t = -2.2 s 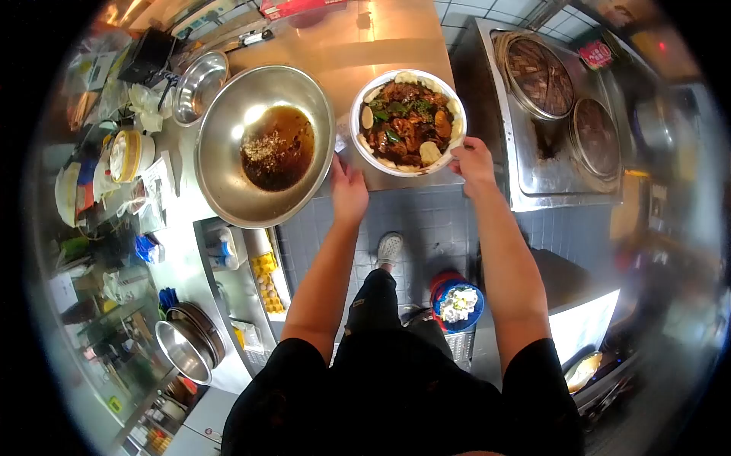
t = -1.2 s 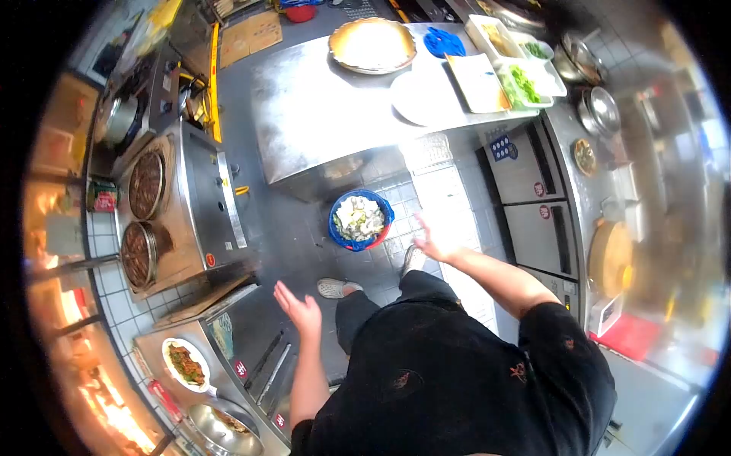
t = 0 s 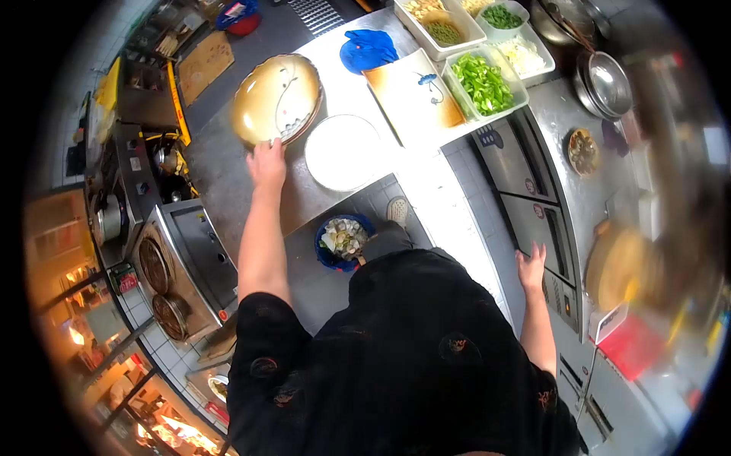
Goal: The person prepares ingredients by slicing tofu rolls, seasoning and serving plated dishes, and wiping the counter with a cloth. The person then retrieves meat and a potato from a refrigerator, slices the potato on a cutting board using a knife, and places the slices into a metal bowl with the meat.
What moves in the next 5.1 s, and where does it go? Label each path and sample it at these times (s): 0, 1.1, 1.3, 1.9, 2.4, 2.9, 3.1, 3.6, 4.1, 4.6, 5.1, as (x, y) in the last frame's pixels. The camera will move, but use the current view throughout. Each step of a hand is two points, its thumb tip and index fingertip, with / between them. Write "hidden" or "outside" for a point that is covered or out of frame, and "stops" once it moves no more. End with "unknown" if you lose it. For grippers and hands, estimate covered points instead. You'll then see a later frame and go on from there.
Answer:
white container lid: hidden (666, 220) (666, 220) (666, 220) (660, 219) (665, 204) (663, 196) stops
small yellow bowl: (633, 290) (633, 290) (633, 290) (633, 290) (633, 290) (633, 290) (633, 290) (631, 285) (629, 184) (614, 178) (614, 178)
left hand: (281, 148)/(278, 142) (535, 193)/(552, 172) (567, 214)/(584, 194) (595, 222)/(606, 205) (593, 220)/(602, 204) (592, 222)/(600, 207) (594, 220)/(603, 205) (605, 224)/(613, 211) (590, 225)/(596, 208) (572, 226)/(576, 208) (578, 221)/(581, 203)
right hand: (517, 255)/(534, 240) (611, 276)/(624, 275) (623, 293)/(635, 296) (654, 243)/(651, 246) (654, 236)/(653, 240) (667, 208)/(670, 210) (668, 233)/(674, 232) (631, 285)/(646, 282) (631, 197)/(642, 181) (662, 210)/(662, 206) (654, 200)/(656, 200)

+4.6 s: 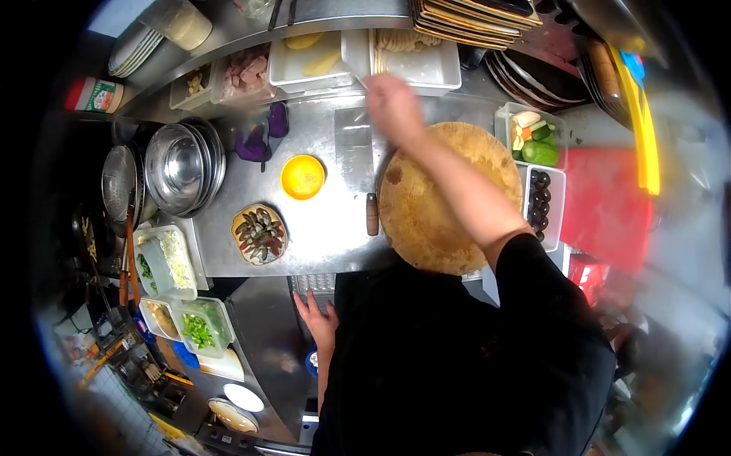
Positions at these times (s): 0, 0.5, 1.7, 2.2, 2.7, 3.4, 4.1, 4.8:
bunch of pale tofu rolls: (379, 58) (379, 58) (379, 58) (379, 58) (379, 58) (387, 62) (449, 188) (432, 215)
left hand: (327, 303)/(309, 290) (320, 302)/(303, 288) (324, 294)/(307, 280) (328, 301)/(310, 287) (332, 301)/(314, 287) (334, 292)/(318, 278) (354, 259)/(345, 236) (424, 251)/(423, 213)
right hand: (369, 93)/(365, 84) (396, 40)/(401, 32) (385, 36)/(404, 23) (381, 36)/(400, 22) (396, 28)/(419, 13) (373, 58)/(385, 47) (446, 210)/(471, 177) (432, 235)/(446, 213)

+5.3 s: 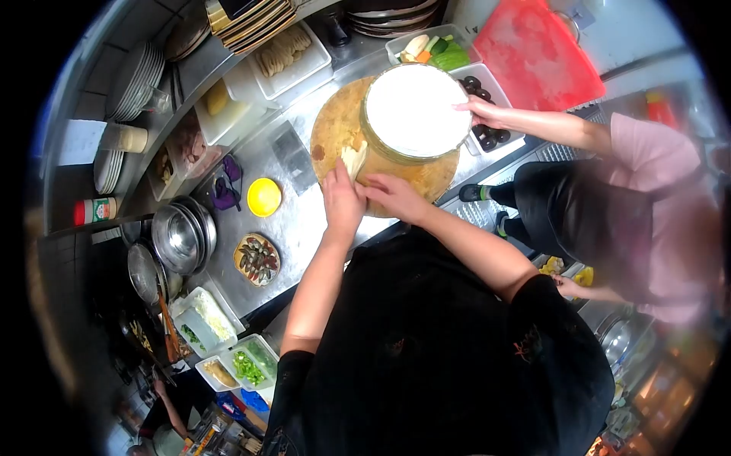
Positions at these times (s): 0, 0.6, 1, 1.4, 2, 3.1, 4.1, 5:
bunch of pale tofu rolls: (354, 160) (367, 156) (348, 176) stops
stack of white plates: (417, 111) (418, 105) (416, 107) (318, 153) outside (224, 362) (157, 299) (97, 208)
clear seasoning bottle: (126, 138) (126, 138) (126, 138) (126, 138) (126, 138) (126, 138) (123, 136) (221, 135)
left hand: (357, 183)/(338, 160) (384, 162)/(348, 134) (386, 115)/(365, 111) (288, 191)/(274, 173) outside (249, 388)/(235, 368) (170, 338)/(169, 319) (102, 241)/(99, 230)
right hand: (367, 190)/(366, 183) (465, 114)/(470, 111) (454, 94)/(449, 97) (353, 115)/(359, 102) outside (197, 342)/(200, 314) (115, 155)/(128, 120) (210, 179)/(222, 145)

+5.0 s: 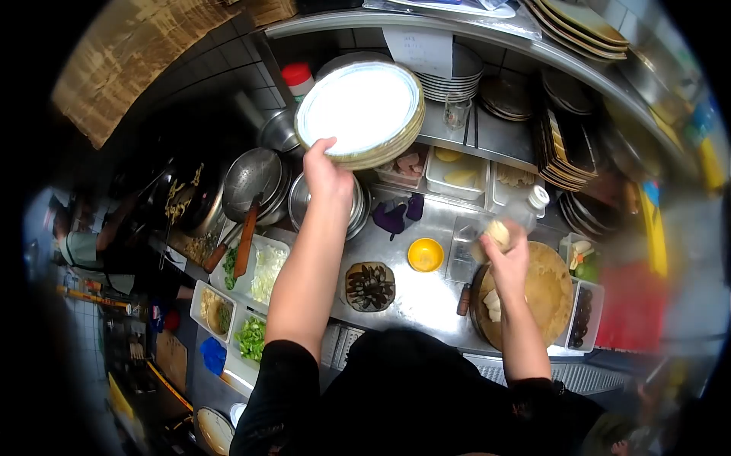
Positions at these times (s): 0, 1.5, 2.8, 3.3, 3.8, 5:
stack of white plates: (360, 112) (347, 60) (348, 82) stops
clear seasoning bottle: (512, 222) (521, 287) (385, 107) hidden hidden hidden
left hand: (333, 137)/(329, 123) (329, 57)/(332, 66) (305, 307)/(290, 290) unknown
right hand: (483, 238)/(501, 225) (491, 296)/(509, 273) (365, 115)/(386, 103) unknown

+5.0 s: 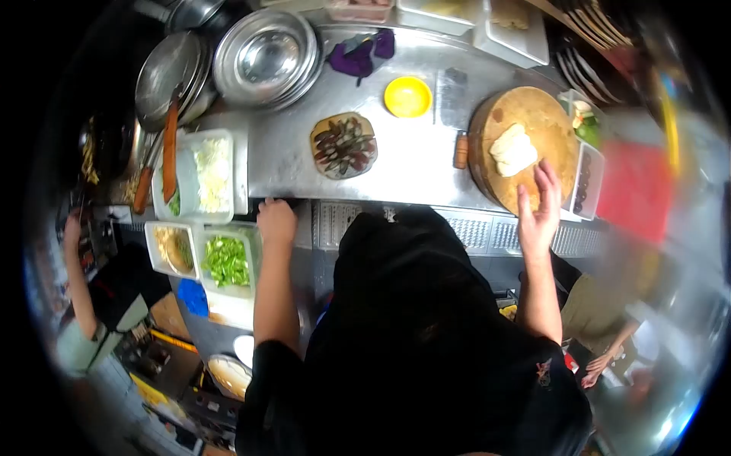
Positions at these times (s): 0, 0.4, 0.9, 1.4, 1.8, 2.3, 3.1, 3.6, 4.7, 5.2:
bunch of pale tofu rolls: (513, 149) (513, 149) (531, 159) (527, 151) (524, 147) (528, 149) (512, 149) (505, 147) (507, 147) (516, 137)
left hand: (285, 208)/(281, 207) (361, 175)/(359, 153) (494, 190)/(504, 154) (501, 163)/(506, 130) (504, 156)/(500, 120) (498, 154)/(484, 134) (512, 155)/(502, 149) (501, 150)/(494, 145) (516, 147)/(505, 144) (475, 146)/(466, 131)
right hand: (522, 187)/(534, 168) (532, 206)/(543, 186) (532, 168)/(531, 139) (527, 156)/(530, 124) (528, 155)/(534, 128) (530, 167)/(534, 142) (527, 158)/(521, 145) (526, 159)/(521, 145) (525, 173)/(529, 145) (541, 152)/(537, 142)

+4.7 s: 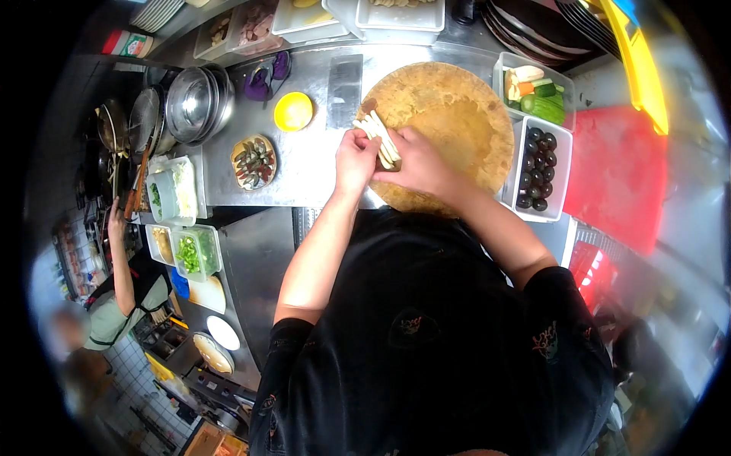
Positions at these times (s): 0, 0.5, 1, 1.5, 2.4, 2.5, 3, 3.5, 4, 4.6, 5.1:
bunch of pale tofu rolls: (380, 139) (399, 126) (398, 126) (400, 128) (402, 128) (402, 128) (402, 128) (404, 131) (436, 135) (396, 122) (440, 126)
cleaver with wooden handle: (345, 92) (345, 92) (344, 93) (319, 96) (413, 108) (414, 108) (411, 107) (336, 92) (344, 102) stops
left hand: (377, 137)/(369, 136) (341, 146)/(330, 133) (353, 149)/(349, 122) (325, 168)/(315, 148) (384, 163)/(377, 163) (383, 162)/(377, 161) (380, 158)/(373, 157) (323, 149)/(317, 142) (389, 131)/(396, 110) (383, 129)/(371, 110) (406, 103)/(398, 74)
right hand: (383, 165)/(388, 131) (415, 136)/(421, 125) (408, 148)/(412, 128) (417, 146)/(427, 138) (432, 74)/(438, 96) (433, 74)/(438, 96) (428, 98)/(436, 99) (410, 150)/(421, 130) (427, 146)/(435, 128) (413, 121)/(399, 110) (470, 123)/(447, 107)

